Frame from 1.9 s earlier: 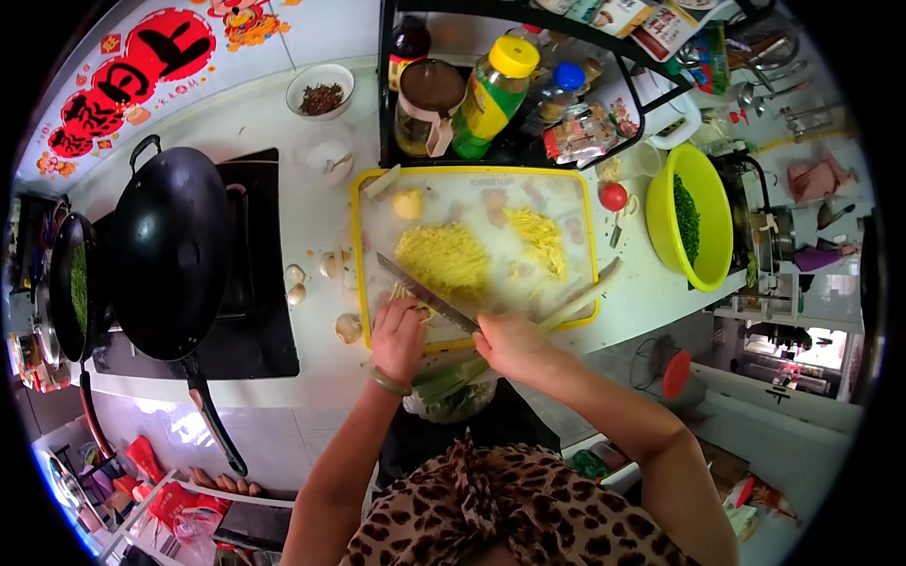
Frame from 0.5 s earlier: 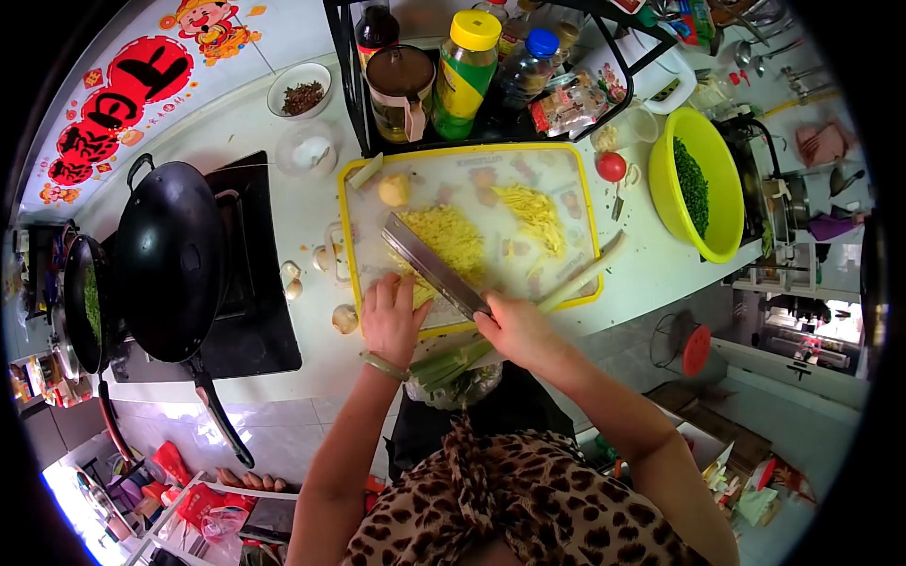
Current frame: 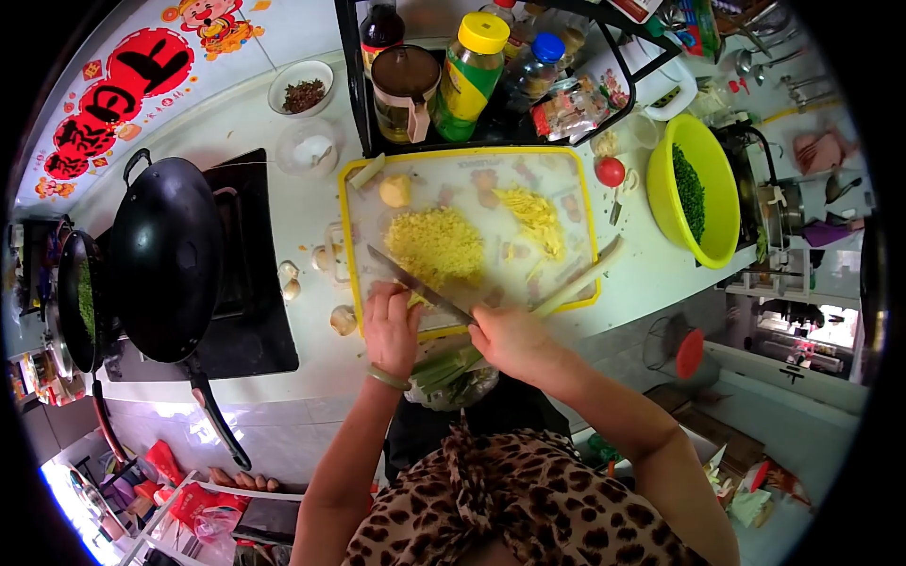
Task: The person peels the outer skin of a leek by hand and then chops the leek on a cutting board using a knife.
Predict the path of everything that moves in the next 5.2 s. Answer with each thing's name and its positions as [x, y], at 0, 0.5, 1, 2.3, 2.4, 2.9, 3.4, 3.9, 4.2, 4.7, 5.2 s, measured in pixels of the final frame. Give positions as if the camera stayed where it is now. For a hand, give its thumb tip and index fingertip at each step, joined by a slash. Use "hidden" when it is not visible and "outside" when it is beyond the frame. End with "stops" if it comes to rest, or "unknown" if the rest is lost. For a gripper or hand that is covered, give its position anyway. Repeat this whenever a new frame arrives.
steel cleaver with wooden handle: [422, 287] [413, 273] [409, 283] [412, 281] [406, 279] [411, 276] [403, 282] [410, 279] [404, 283] [408, 279] [398, 261]
right hand: [462, 308]/[471, 302] [445, 296]/[453, 291] [448, 302]/[457, 299] [451, 298]/[460, 295] [442, 299]/[451, 294] [450, 296]/[462, 291] [436, 301]/[448, 296] [447, 298]/[462, 294] [443, 301]/[452, 297] [448, 296]/[458, 289] [428, 289]/[438, 286]

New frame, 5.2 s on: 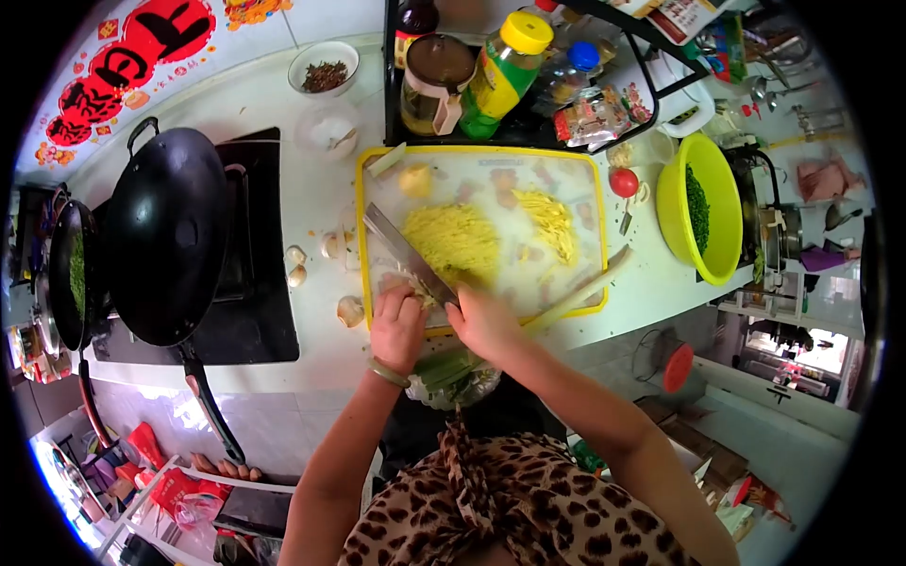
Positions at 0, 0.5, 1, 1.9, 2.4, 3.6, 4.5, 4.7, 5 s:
steel cleaver with wooden handle: [411, 256] [421, 281] [413, 268] [419, 281] [402, 274] [433, 268] [421, 269] [419, 251] [416, 272]
left hand: [411, 291]/[407, 280] [411, 289]/[407, 280] [408, 287]/[404, 283] [412, 294]/[405, 283] [406, 290]/[404, 286] [419, 273]/[415, 264] [412, 271]/[413, 267] [414, 272]/[415, 266] [413, 277]/[413, 273]
right hand: [440, 287]/[450, 284] [459, 303]/[470, 297] [449, 292]/[460, 287] [458, 304]/[467, 298] [435, 299]/[444, 296] [473, 287]/[481, 283] [452, 288]/[462, 284] [453, 272]/[463, 270] [453, 292]/[464, 287]

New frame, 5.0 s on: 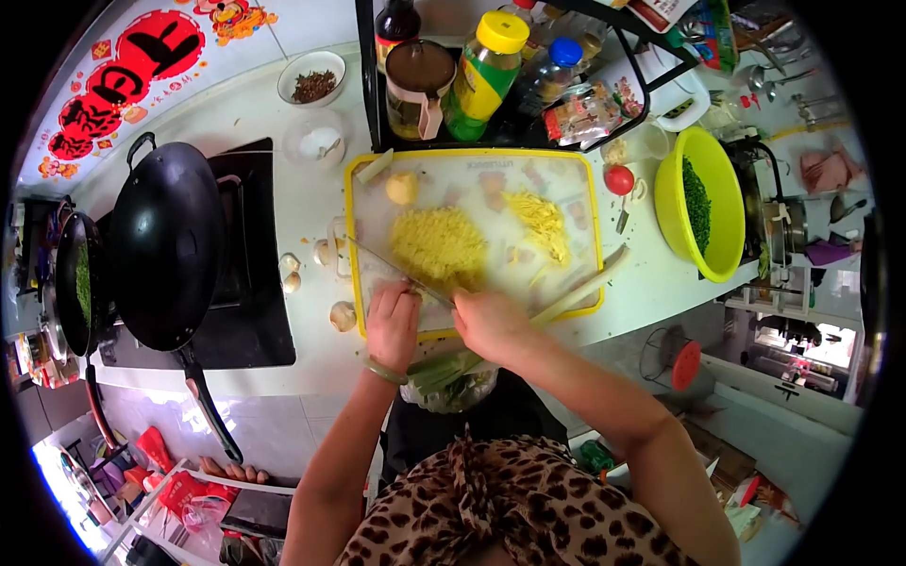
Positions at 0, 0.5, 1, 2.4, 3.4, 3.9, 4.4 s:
steel cleaver with wooden handle: [405, 276] [403, 275] [402, 277] [395, 279] [400, 289] [401, 299] [449, 301]
small bunch of ginger strips: [408, 287] [406, 288] [403, 290] [389, 296] [401, 301] [388, 305] hidden
left hand: [402, 281]/[402, 277] [401, 279]/[400, 278] [398, 281]/[399, 276] [385, 293]/[383, 283] [396, 295]/[389, 282] [381, 297]/[382, 294] [344, 299]/[343, 272]
right hand: [442, 295]/[454, 290] [440, 296]/[451, 292] [441, 298]/[448, 293] [432, 300]/[442, 295] [442, 305]/[451, 300] [453, 309]/[457, 303] [515, 297]/[515, 284]

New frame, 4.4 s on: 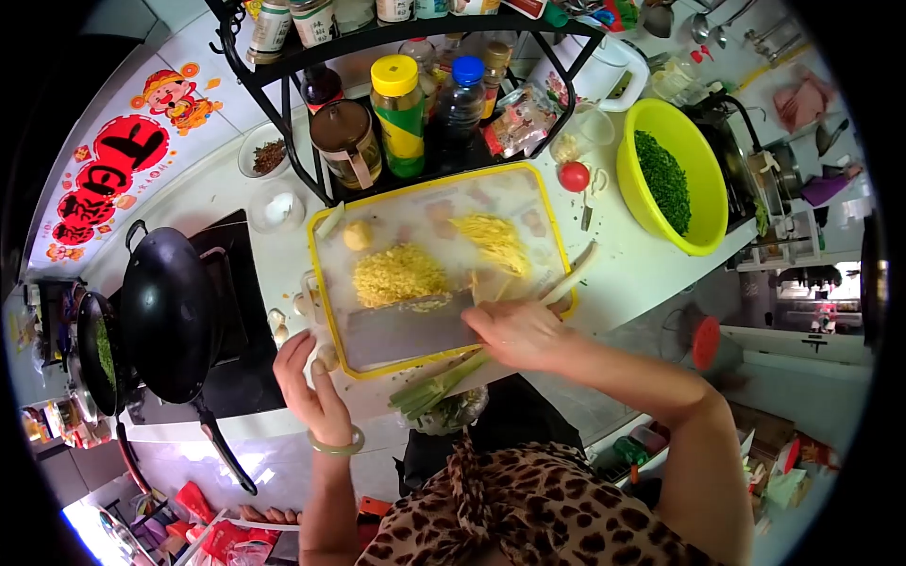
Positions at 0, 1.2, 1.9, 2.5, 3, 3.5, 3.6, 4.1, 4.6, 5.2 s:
steel cleaver with wooden handle: [411, 327] [478, 313] [451, 279] [544, 324] [647, 211] [602, 216] [585, 235] [546, 275] stops
long white and green leek: [521, 321] [521, 321] [521, 321] [521, 321] [512, 321] [480, 350] [471, 358] [465, 361] [487, 352] [491, 363]
left hand: [303, 338]/[297, 316] [402, 306]/[391, 266] [471, 355]/[475, 306] [383, 295]/[375, 279] [545, 290]/[540, 265] [497, 329]/[492, 307] [484, 333]/[478, 313] [462, 351]/[469, 321] [511, 299]/[500, 276] [503, 288]/[497, 272]
right hand: [474, 313]/[470, 300] [534, 283]/[530, 271] [483, 292]/[485, 299] [579, 336]/[577, 338] [670, 242]/[677, 249] [637, 246]/[637, 245] [625, 253]/[624, 246] [585, 265]/[592, 257] [579, 269]/[588, 261] [587, 258]/[592, 251]

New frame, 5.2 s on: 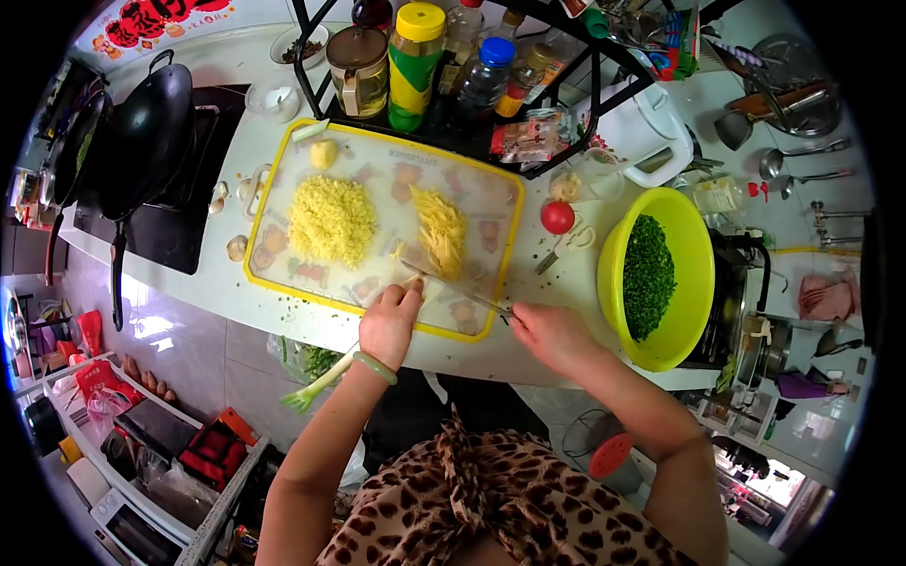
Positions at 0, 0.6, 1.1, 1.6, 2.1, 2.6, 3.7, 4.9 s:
steel cleaver with wooden handle: [453, 287] [439, 273] [428, 268] [425, 281] [425, 292] [432, 288] [431, 295] [406, 274]
long white and green leek: [360, 348] [358, 353] [355, 353] [351, 352] [353, 359] [352, 368] [386, 349] [395, 361]
left hand: [405, 281]/[407, 262] [407, 283]/[407, 270] [404, 285]/[406, 275] [405, 286]/[404, 278] [407, 285]/[398, 281] [407, 281]/[398, 276] [400, 292]/[398, 277] [404, 317]/[402, 301]
right hand: [503, 301]/[514, 298] [481, 286]/[491, 282] [464, 285]/[474, 283] [464, 295]/[475, 295] [467, 304]/[478, 302] [473, 299]/[485, 297] [470, 309]/[481, 307] [441, 285]/[452, 287]

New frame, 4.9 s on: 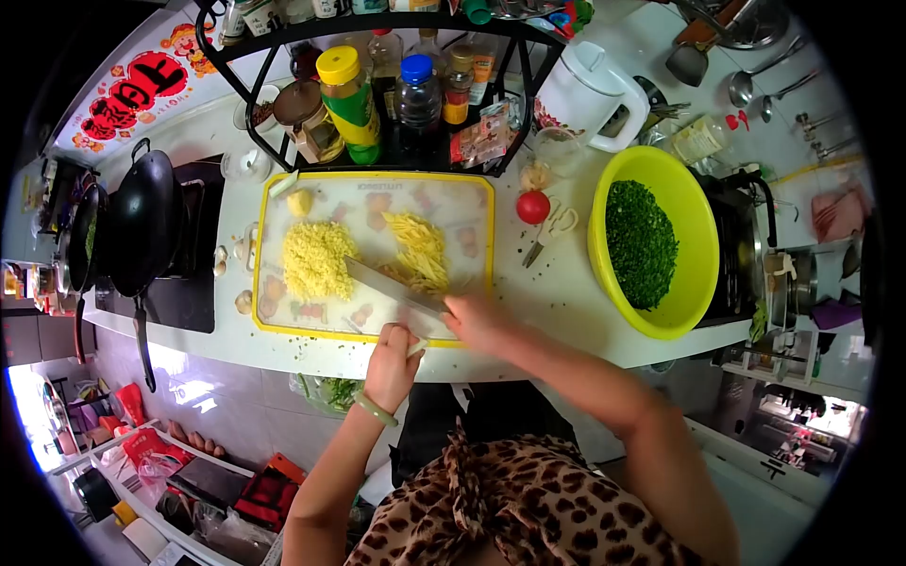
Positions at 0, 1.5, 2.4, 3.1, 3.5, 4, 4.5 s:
steel cleaver with wooden handle: [398, 290] [429, 296] [424, 299] [422, 304] [416, 290] [408, 280] [401, 287]
left hand: [405, 330]/[398, 316] [393, 330]/[382, 334] stops
right hand: [432, 293]/[444, 293] [464, 307]/[480, 306] [457, 308]/[470, 306] [455, 308]/[467, 305] [448, 301]/[460, 296] [436, 296]/[448, 296] [428, 306]/[439, 303]

